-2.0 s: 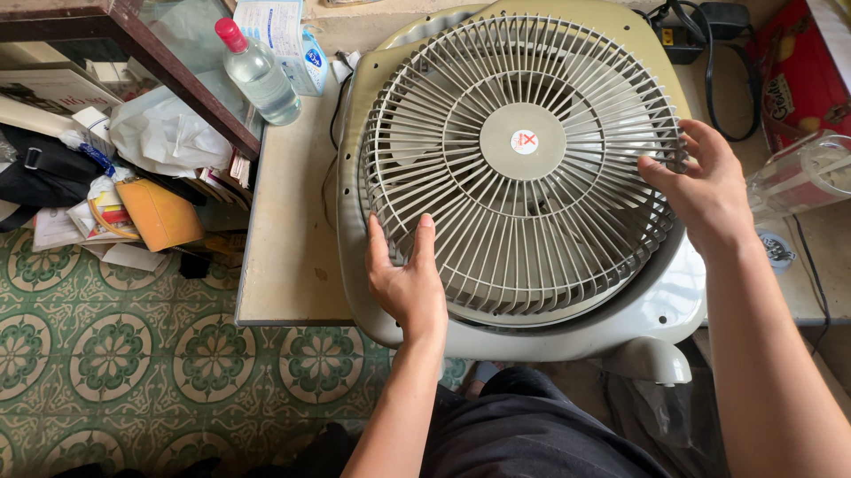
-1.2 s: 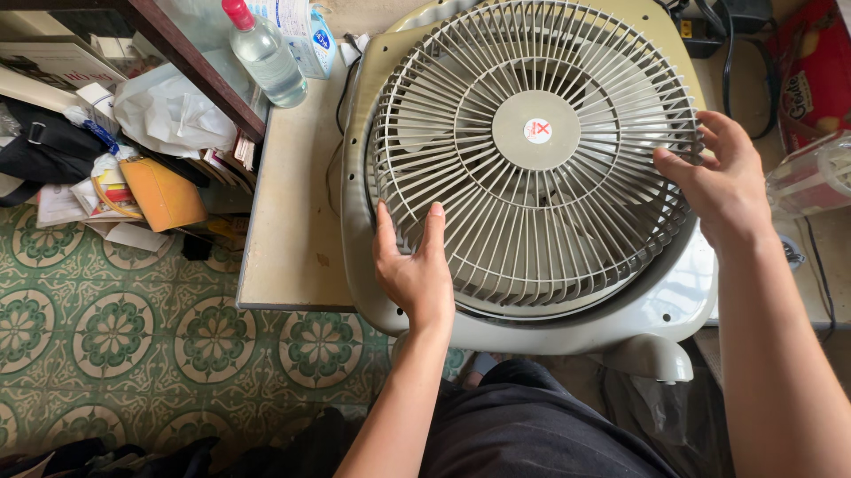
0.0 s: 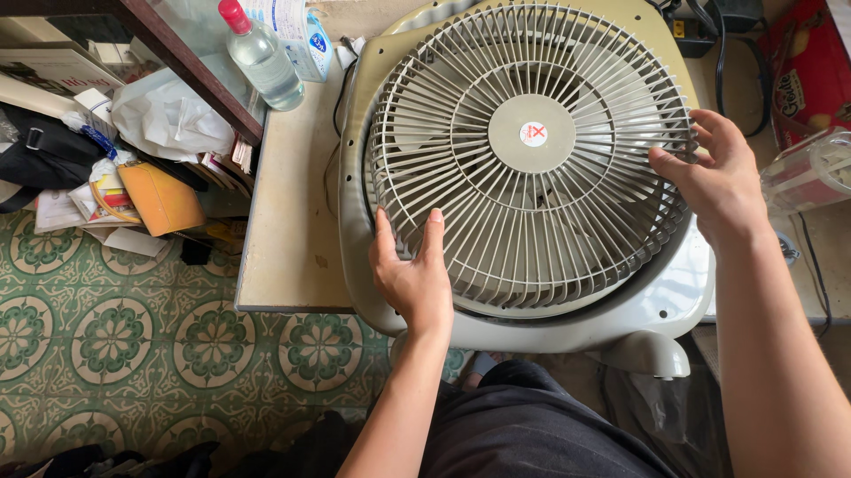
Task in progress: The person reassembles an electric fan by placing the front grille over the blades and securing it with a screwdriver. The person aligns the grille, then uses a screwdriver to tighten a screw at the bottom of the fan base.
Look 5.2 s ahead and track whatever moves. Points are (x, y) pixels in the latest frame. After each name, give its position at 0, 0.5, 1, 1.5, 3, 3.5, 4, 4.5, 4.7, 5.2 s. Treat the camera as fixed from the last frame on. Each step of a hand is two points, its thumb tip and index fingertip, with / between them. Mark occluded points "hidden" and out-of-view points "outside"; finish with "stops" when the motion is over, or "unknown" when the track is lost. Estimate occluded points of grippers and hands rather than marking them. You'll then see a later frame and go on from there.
right hand: (652, 153)/(691, 111) (653, 152)/(694, 108) (656, 152)/(693, 108) (658, 150)/(694, 106) (657, 158)/(694, 114) (657, 156)/(693, 113) (654, 156)/(695, 115) (654, 152)/(695, 110) (662, 150)/(699, 109) (692, 146)/(721, 108)

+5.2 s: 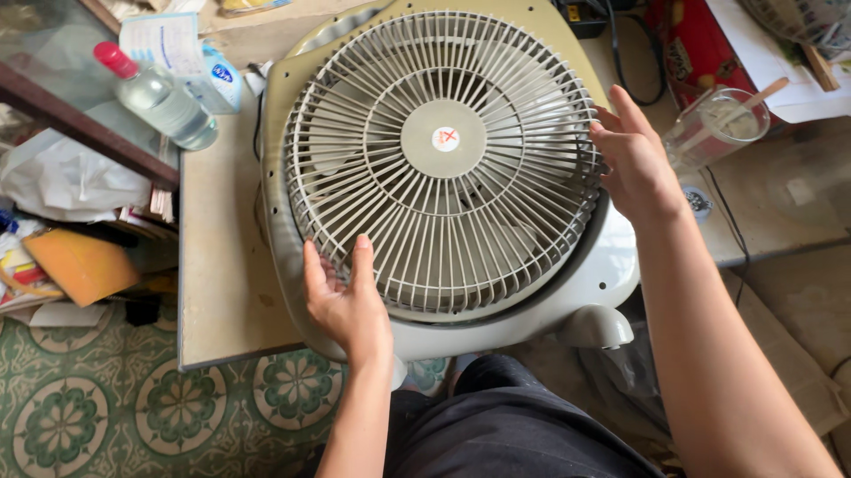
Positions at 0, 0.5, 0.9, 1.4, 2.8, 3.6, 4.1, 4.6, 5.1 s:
left hand: (363, 242)/(311, 241) (359, 240)/(310, 234) (355, 239)/(308, 235) (351, 239)/(307, 236) (343, 227)/(300, 232) (341, 225)/(299, 222) (344, 221)/(299, 220) (344, 224)/(299, 222) (338, 222)/(298, 219)
right hand: (595, 130)/(615, 90) (593, 136)/(631, 90) (609, 136)/(635, 98) (631, 130)/(631, 108) (629, 131)/(630, 107) (637, 118)/(629, 113) (617, 118)/(600, 117) (613, 102)/(597, 108) (597, 65)/(590, 99)

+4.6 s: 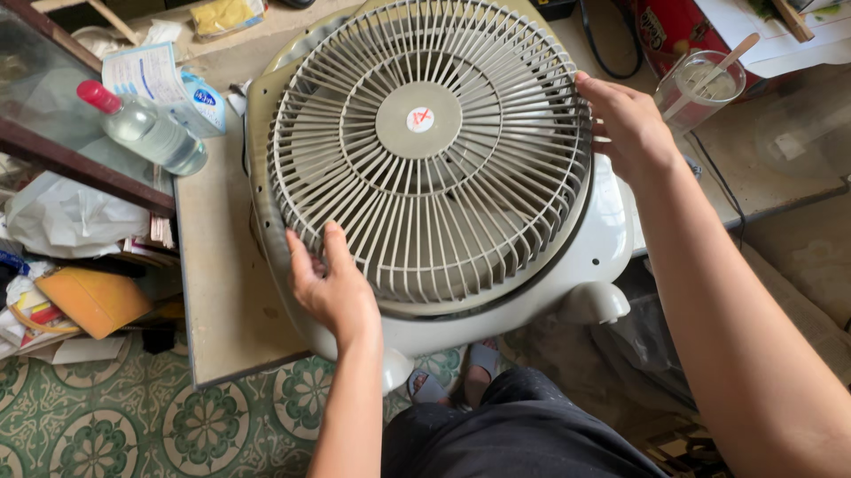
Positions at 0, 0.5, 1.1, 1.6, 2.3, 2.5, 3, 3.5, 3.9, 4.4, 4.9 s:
round grey fan grille: (420, 129) (415, 131) (414, 124) (415, 127) (416, 125) (416, 126) (415, 132) (419, 127) (422, 129) (423, 135) (416, 153)
right hand: (584, 78)/(572, 86) (565, 43)/(566, 79) (553, 59)/(560, 84) (586, 69)/(570, 101) (611, 132)/(593, 133) (613, 132)/(597, 142) (602, 160)/(590, 158) (585, 169)/(588, 173) (584, 178)/(584, 191) (576, 209)/(575, 214) (540, 247)/(532, 238)

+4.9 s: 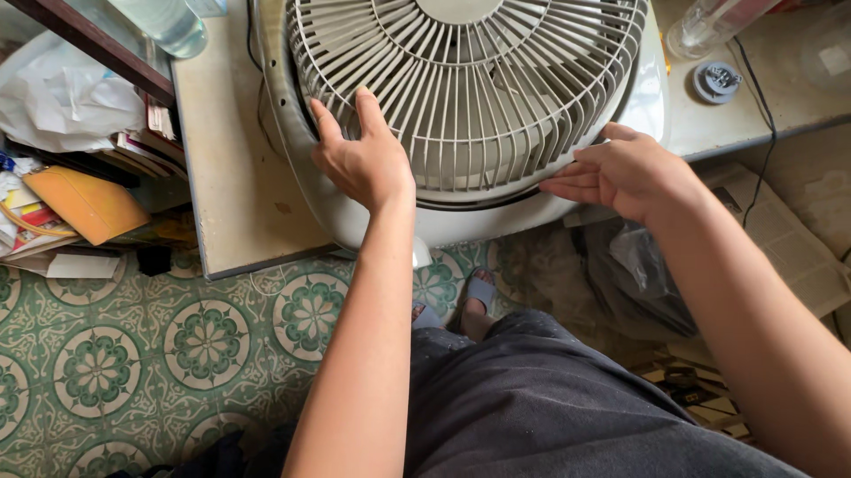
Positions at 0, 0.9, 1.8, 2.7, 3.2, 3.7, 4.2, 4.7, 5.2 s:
round grey fan grille: (460, 29) (467, 32) (464, 67) (465, 30) (459, 24) (454, 32) (451, 39) (450, 28) (455, 23)
left hand: (364, 92)/(311, 101) (368, 91)/(315, 102) (385, 93)/(320, 113) (381, 95)/(314, 118) (423, 103)/(313, 117) (444, 160)/(374, 171) (477, 162)/(377, 160) (457, 143)/(372, 155) (460, 140)/(341, 142)
right hand: (579, 150)/(569, 143) (533, 181)/(546, 170) (539, 167)/(545, 179) (550, 153)/(547, 175) (569, 105)/(548, 168) (570, 105)/(556, 177) (572, 105)/(540, 186) (571, 104)/(554, 190) (575, 112)/(584, 176)

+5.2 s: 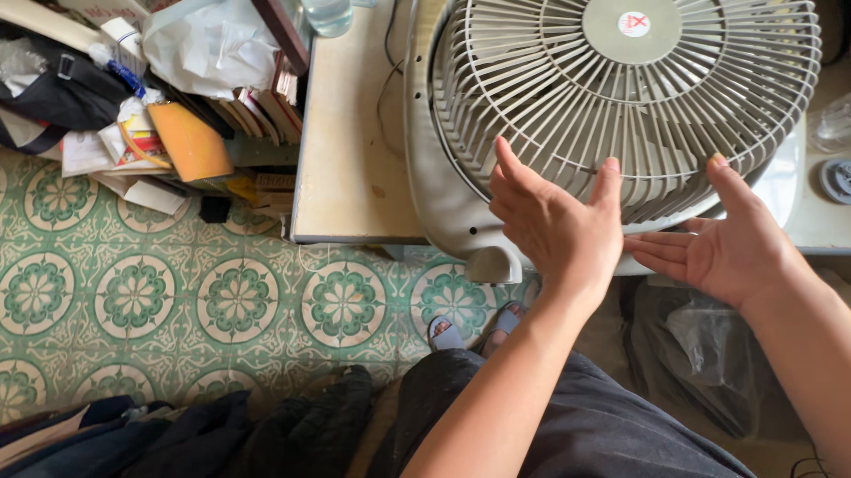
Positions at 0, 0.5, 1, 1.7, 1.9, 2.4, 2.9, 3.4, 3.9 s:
round grey fan grille: (629, 48) (634, 50) (644, 48) (636, 66) (634, 69) (633, 81) (628, 96) (630, 92) (634, 88)
left hand: (615, 160)/(492, 136) (606, 157)/(499, 126) (607, 156)/(501, 121) (603, 166)/(499, 130) stops
right hand: (722, 161)/(694, 228) (722, 160)/(686, 227) (723, 184)/(667, 212) (685, 206)/(680, 213) (681, 207)/(679, 211) (665, 213)/(671, 204) (665, 209)/(667, 202) stops

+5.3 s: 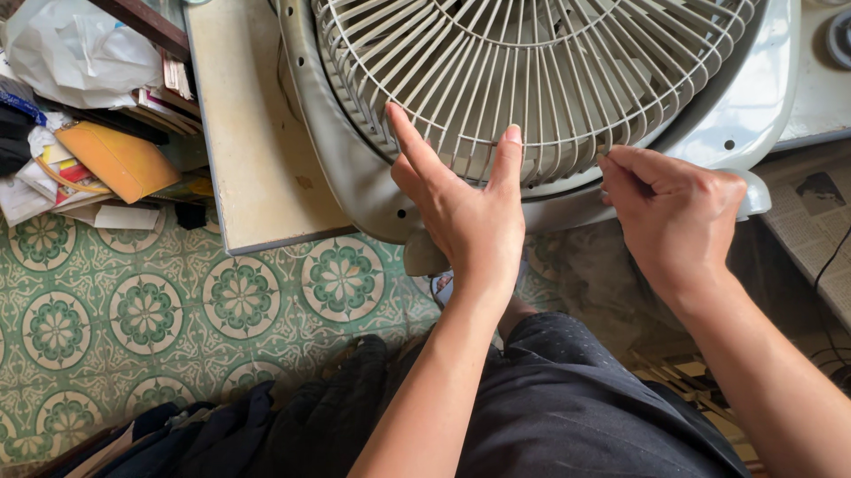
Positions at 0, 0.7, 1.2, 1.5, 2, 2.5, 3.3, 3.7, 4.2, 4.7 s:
round grey fan grille: (535, 19) (534, 19) (534, 5) (537, 2) (535, 3) outside outside outside (514, 13) (525, 39)

